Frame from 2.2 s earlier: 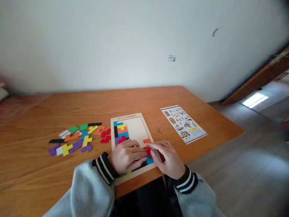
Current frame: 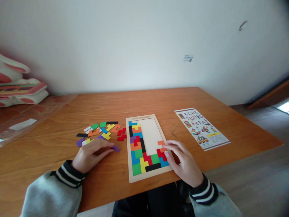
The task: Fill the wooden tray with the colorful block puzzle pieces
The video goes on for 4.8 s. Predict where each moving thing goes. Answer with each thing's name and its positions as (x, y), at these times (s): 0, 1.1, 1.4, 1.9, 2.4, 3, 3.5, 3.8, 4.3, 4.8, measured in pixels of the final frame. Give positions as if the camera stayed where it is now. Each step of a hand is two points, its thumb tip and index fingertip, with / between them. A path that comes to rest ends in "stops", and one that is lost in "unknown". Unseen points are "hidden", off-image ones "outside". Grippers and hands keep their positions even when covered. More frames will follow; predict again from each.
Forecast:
small purple puzzle piece: (115, 148) (156, 143) (157, 144) (158, 144) stops
left hand: (111, 150)/(113, 146) (150, 148)/(161, 144) (149, 150)/(159, 147) (148, 155)/(162, 150) (149, 153)/(161, 149) (141, 146)/(151, 144) (114, 131)/(116, 125) (114, 128)/(115, 123) (116, 126)/(112, 119) (120, 125)/(113, 117)

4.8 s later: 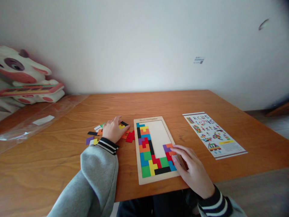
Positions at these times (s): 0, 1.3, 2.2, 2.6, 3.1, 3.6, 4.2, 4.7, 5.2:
black bar puzzle piece: (124, 124) (161, 137) (167, 142) (168, 142) (167, 142) stops
yellow T-shaped puzzle piece: (119, 134) (119, 134) (119, 134) (119, 134) (119, 134) (119, 134) (119, 134) (117, 133) (133, 131)
left hand: (128, 125)/(122, 117) (162, 144)/(163, 137) (164, 148)/(168, 145) (163, 148)/(170, 144) (159, 144)/(164, 142) (139, 141)/(145, 139) (112, 140)/(114, 133) (120, 138)/(117, 129) (131, 136)/(130, 131)

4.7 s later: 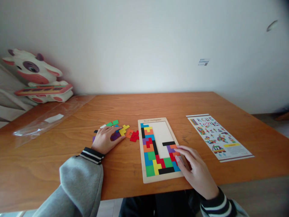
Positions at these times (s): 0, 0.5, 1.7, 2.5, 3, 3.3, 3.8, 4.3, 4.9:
yellow T-shaped puzzle piece: (122, 132) (136, 130) (164, 146) (165, 148) (164, 147) (163, 146) stops
left hand: (125, 136)/(122, 128) (136, 135)/(135, 130) (163, 146)/(164, 145) (165, 157)/(169, 155) (163, 155)/(167, 154) (160, 152)/(163, 149) (126, 138)/(131, 128) (129, 136)/(131, 132) (129, 137)/(131, 133)

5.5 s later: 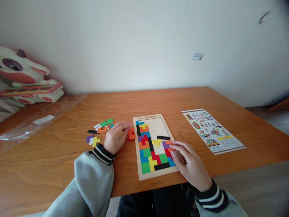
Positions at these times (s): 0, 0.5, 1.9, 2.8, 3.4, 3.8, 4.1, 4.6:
orange U-shaped puzzle piece: (132, 134) (160, 142) (158, 150) stops
left hand: (128, 128)/(132, 127) (156, 138)/(159, 138) (153, 150)/(159, 148) (152, 149)/(159, 144) (153, 152)/(158, 147) stops
right hand: (173, 153)/(170, 148) (173, 154)/(170, 145) (164, 148)/(160, 144) (166, 156)/(160, 151) (162, 155)/(160, 141) (161, 155)/(159, 138) (162, 155)/(161, 140) (163, 155)/(160, 141)

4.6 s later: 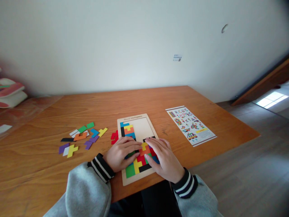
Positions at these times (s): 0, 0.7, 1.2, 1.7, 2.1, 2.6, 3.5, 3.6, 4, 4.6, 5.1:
orange U-shaped puzzle piece: (80, 137) (80, 137) (80, 137) (80, 137) (80, 137) (83, 137) (93, 139) (94, 140) (98, 136) (104, 130) (102, 129)
left hand: (138, 153)/(143, 149) (137, 153)/(142, 150) (119, 145)/(124, 143) (75, 143)/(75, 137) (79, 140)/(77, 134) (81, 142)/(78, 136) (89, 146)/(88, 139) (91, 147)/(91, 139) (111, 142)/(112, 137) (102, 133)/(100, 130) (111, 144)/(117, 140)
right hand: (148, 155)/(144, 141) (148, 155)/(145, 143) (149, 155)/(145, 144) (148, 156)/(145, 145) (149, 155)/(146, 145) (148, 155)/(146, 145) (148, 157)/(142, 146) (147, 158)/(141, 147) (147, 158)/(141, 146) (148, 157)/(143, 144) (148, 157)/(143, 144)

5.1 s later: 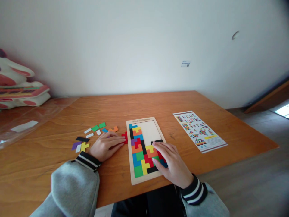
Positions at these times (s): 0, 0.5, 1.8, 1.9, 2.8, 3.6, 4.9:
red zigzag puzzle piece: (125, 141) (124, 138) (124, 136) (134, 136) (148, 137) (150, 140) (148, 142)
left hand: (122, 143)/(126, 140) (121, 145)/(127, 142) (127, 139)/(127, 133) (134, 140)/(133, 133) (142, 142)/(150, 139) (140, 146)/(152, 143) (110, 137)/(113, 133)

